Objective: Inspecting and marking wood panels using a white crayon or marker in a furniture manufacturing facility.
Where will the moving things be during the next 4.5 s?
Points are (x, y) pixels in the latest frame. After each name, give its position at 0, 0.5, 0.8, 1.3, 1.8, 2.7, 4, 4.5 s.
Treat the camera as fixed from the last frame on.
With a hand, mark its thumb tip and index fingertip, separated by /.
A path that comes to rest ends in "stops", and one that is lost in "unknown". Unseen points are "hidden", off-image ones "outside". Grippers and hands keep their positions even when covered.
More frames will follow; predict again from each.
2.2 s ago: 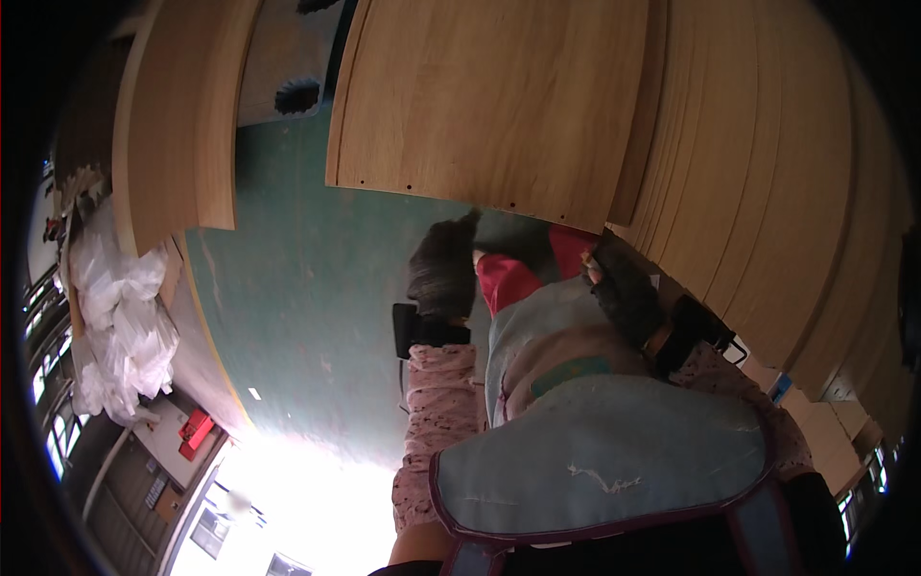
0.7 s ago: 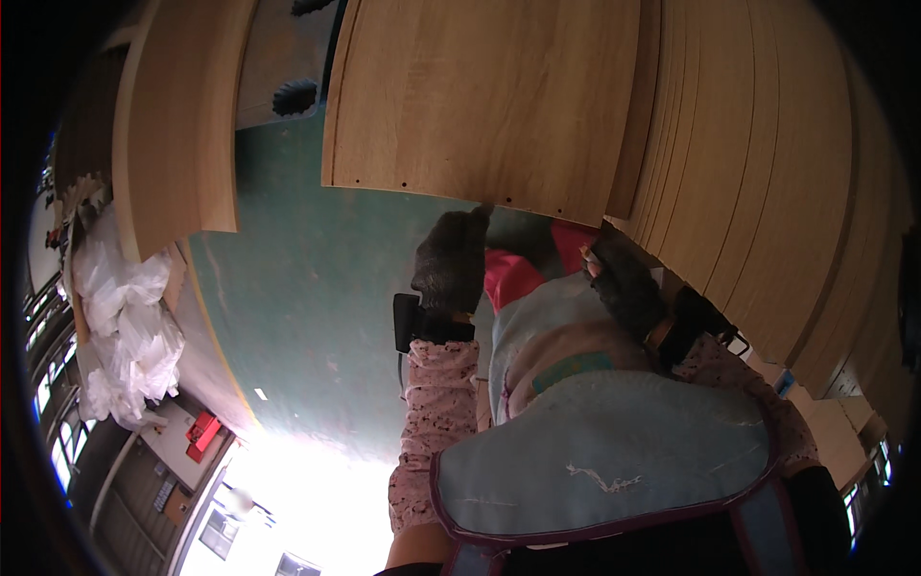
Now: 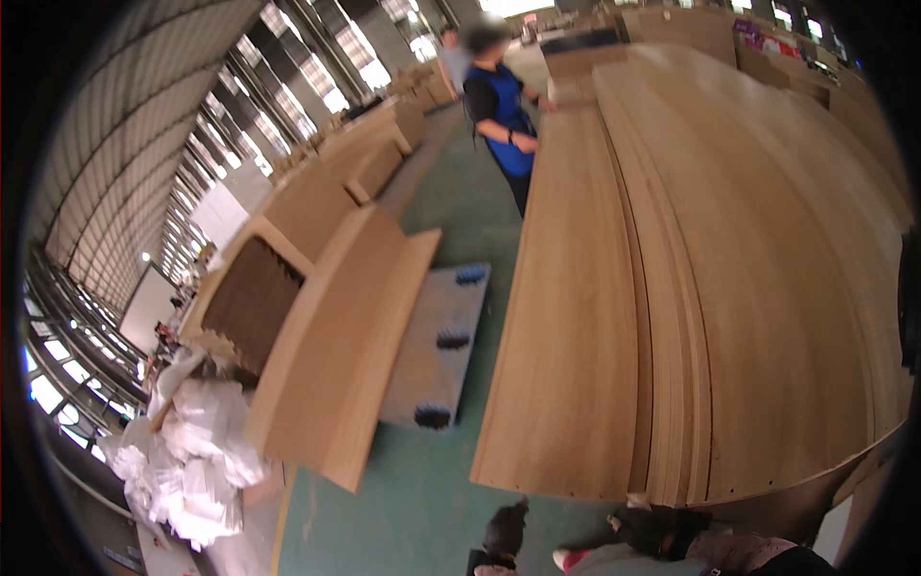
small tan scraper strip: (524, 500) (519, 512) (515, 520) (507, 545) (524, 563) (523, 544) (527, 538) (533, 539)
small yellowish crayon: (595, 520) (576, 517) (567, 512) (555, 521) (537, 550) (535, 534) (541, 531) (546, 531)
left hand: (524, 515)/(525, 504) (541, 540)/(542, 533) (513, 535)/(525, 526) (494, 564)/(507, 545) outside/(516, 558) (517, 562)/(517, 547) (530, 557)/(513, 532) (537, 558)/(520, 534)
right hand: (611, 524)/(615, 523) (579, 521)/(582, 523) (567, 518)/(565, 514) (560, 537)/(555, 523) (552, 558)/(542, 544) (547, 549)/(542, 539) (554, 542)/(547, 527) (559, 544)/(553, 527)

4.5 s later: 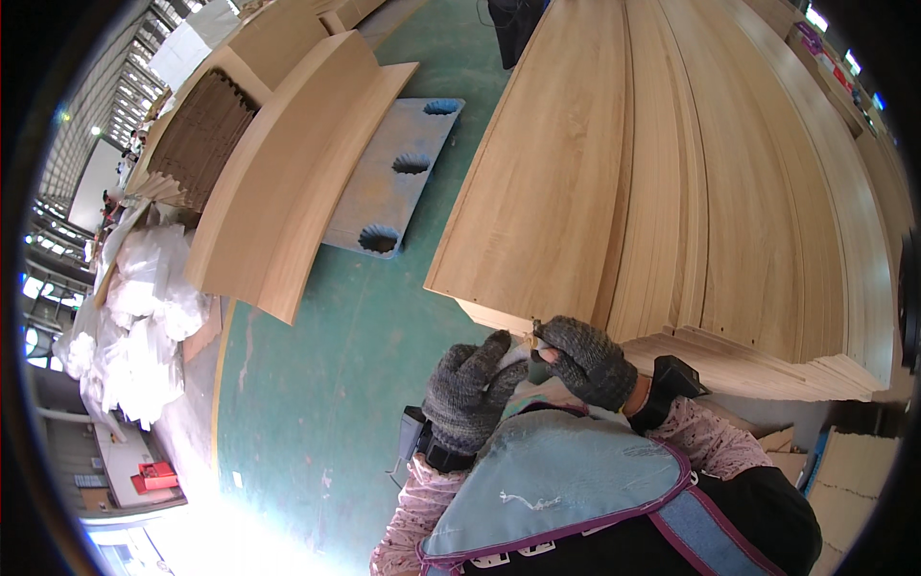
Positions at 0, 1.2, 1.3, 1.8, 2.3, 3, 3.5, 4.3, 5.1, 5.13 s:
small tan scraper strip: (517, 346) (526, 337) (526, 336) (531, 333) (532, 333) (522, 331) (513, 356) (522, 337) (517, 330) (517, 330)
small yellowish crayon: (531, 338) (571, 385) (570, 384) (569, 389) (567, 392) (573, 391) stops
left hand: (518, 373)/(504, 337) (528, 341)/(536, 346) (523, 339)/(532, 344) (524, 333)/(534, 340) (527, 334)/(544, 346) (519, 330)/(533, 342) (512, 355)/(523, 366) (524, 348)/(524, 346) (516, 331)/(528, 339) (517, 330)/(529, 338)
right hand: (545, 356)/(539, 335) (582, 396)/(576, 385) (581, 397)/(577, 387) (578, 398)/(577, 390) (578, 405)/(575, 396) (583, 403)/(579, 394) (583, 400)/(578, 392) (585, 399)/(579, 388) stops

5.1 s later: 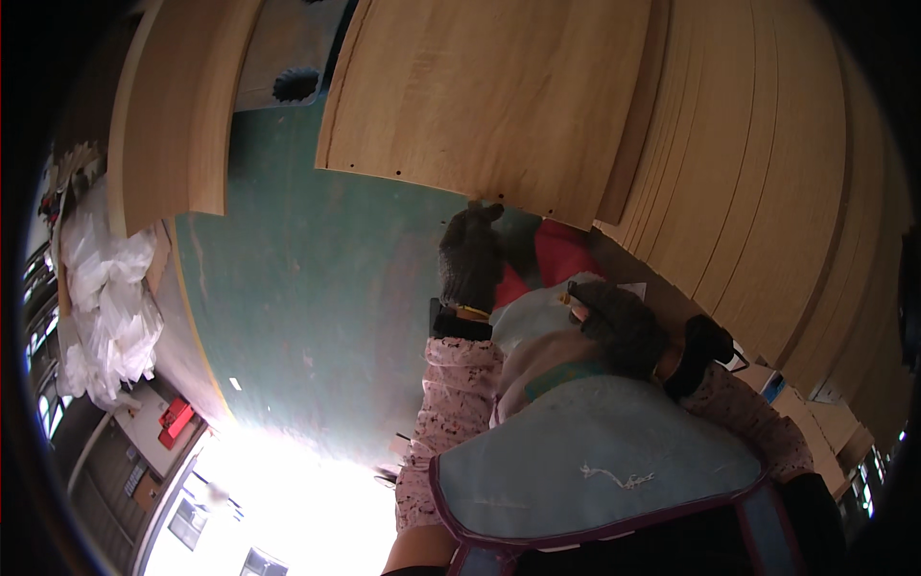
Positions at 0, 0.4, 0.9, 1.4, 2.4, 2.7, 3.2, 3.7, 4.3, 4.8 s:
small tan scraper strip: (475, 202) (488, 206) (485, 205) (482, 204) (473, 195) (481, 221) (468, 193) (449, 195) (458, 192) (467, 193)
left hand: (474, 205)/(495, 211) (501, 217)/(505, 210) (512, 243)/(508, 224) (470, 204)/(497, 210) (474, 208)/(495, 219) (497, 230)/(496, 226) (475, 209)/(481, 208) (449, 208)/(465, 207) (449, 206)/(463, 206) (466, 206)/(474, 206)

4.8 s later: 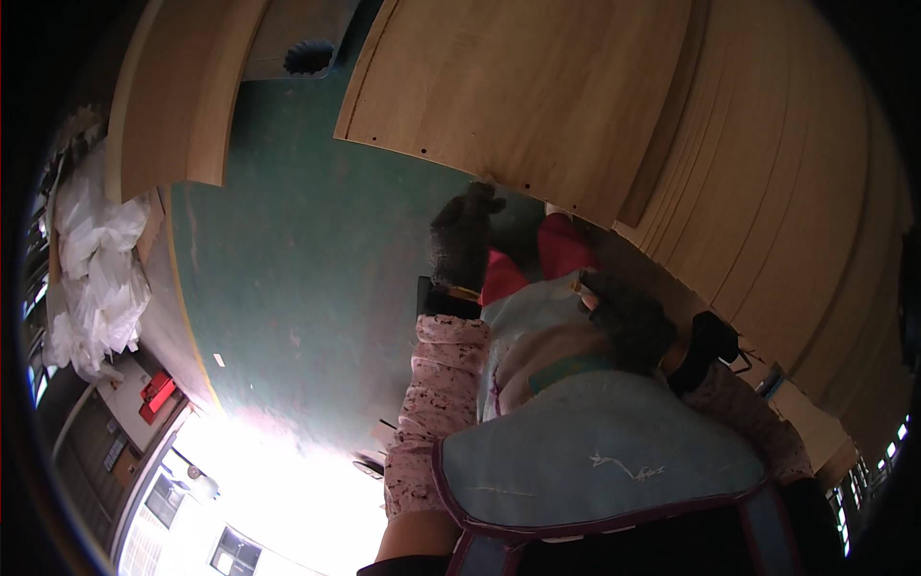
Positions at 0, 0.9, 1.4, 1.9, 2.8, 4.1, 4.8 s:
small tan scraper strip: (485, 180) (517, 196) (519, 197) (522, 197) (536, 206) (540, 274) (510, 305)
small yellowish crayon: (577, 287) (576, 282) (576, 282) (577, 286) (576, 282) (576, 278) (538, 303)
left hand: (484, 193)/(491, 194) (503, 205)/(509, 206) (523, 224)/(522, 219) (510, 209)/(517, 210) (522, 219)/(532, 220) (521, 295)/(535, 291) (503, 325)/(525, 319)
right hand: (594, 311)/(587, 293) (588, 306)/(582, 285) (588, 306)/(582, 286) (590, 308)/(584, 289) (586, 300)/(582, 280) (593, 302)/(584, 274) (561, 326)/(546, 300)

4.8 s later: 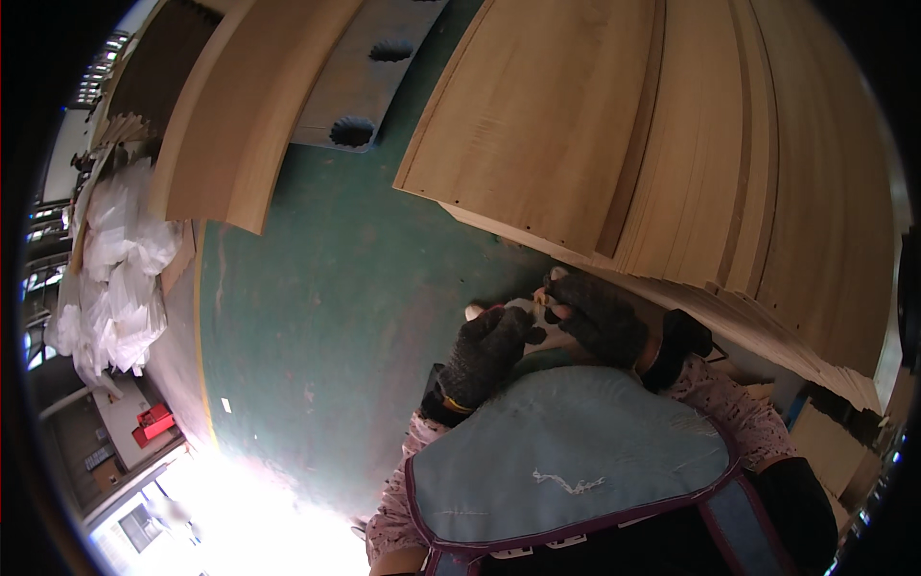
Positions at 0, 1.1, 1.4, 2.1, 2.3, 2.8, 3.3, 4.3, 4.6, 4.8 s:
small tan scraper strip: (521, 305) (519, 299) (526, 297) (530, 297) (532, 297) (532, 288) (530, 254) (523, 248) (507, 243) (525, 259)
small yellowish crayon: (541, 297) (527, 290) (533, 285) (539, 288) (539, 288) (543, 286) (581, 305) (591, 317) stops
left hand: (516, 317)/(532, 320) (508, 304)/(516, 306) (513, 298)/(519, 300) (535, 340)/(522, 299) (539, 340)/(525, 303) (535, 316)/(518, 289) (537, 270)/(544, 270) (525, 252)/(530, 263) (511, 247)/(521, 262) (527, 257)/(541, 275)
right hand: (559, 313)/(547, 294) (540, 309)/(534, 287) (542, 318)/(538, 291) (545, 314)/(545, 291) (544, 323)/(541, 297) (545, 326)/(545, 295) (583, 324)/(585, 312) (593, 332)/(591, 319) stops

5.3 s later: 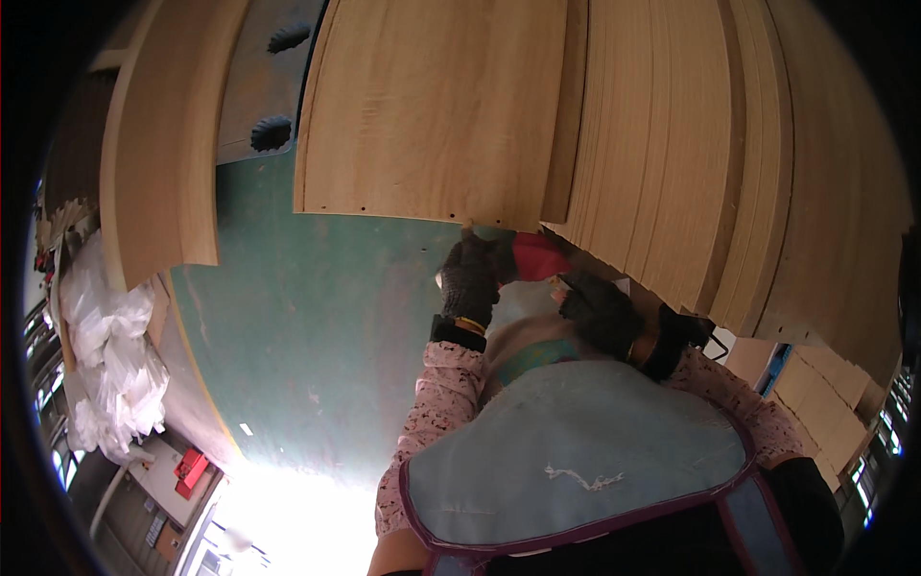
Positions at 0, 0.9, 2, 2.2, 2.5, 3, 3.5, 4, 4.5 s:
small tan scraper strip: (466, 228) (480, 227) (472, 229) (449, 227) (478, 230) (475, 228) (411, 222) (405, 221) (447, 229)
left hand: (464, 233)/(488, 249) (484, 231)/(504, 248) (476, 244)/(480, 243) (452, 243)/(455, 240) (478, 251)/(483, 244) (479, 254)/(479, 240) (427, 245)/(430, 229) (422, 245)/(427, 231) (453, 259)/(459, 243)
right hand: (559, 308)/(559, 296) (558, 304)/(558, 292) (560, 300)/(560, 284) (562, 299)/(564, 286) (560, 301)/(562, 284) (562, 301)/(561, 287) (567, 298)/(570, 286) (564, 303)/(566, 291) (557, 284)/(559, 263)

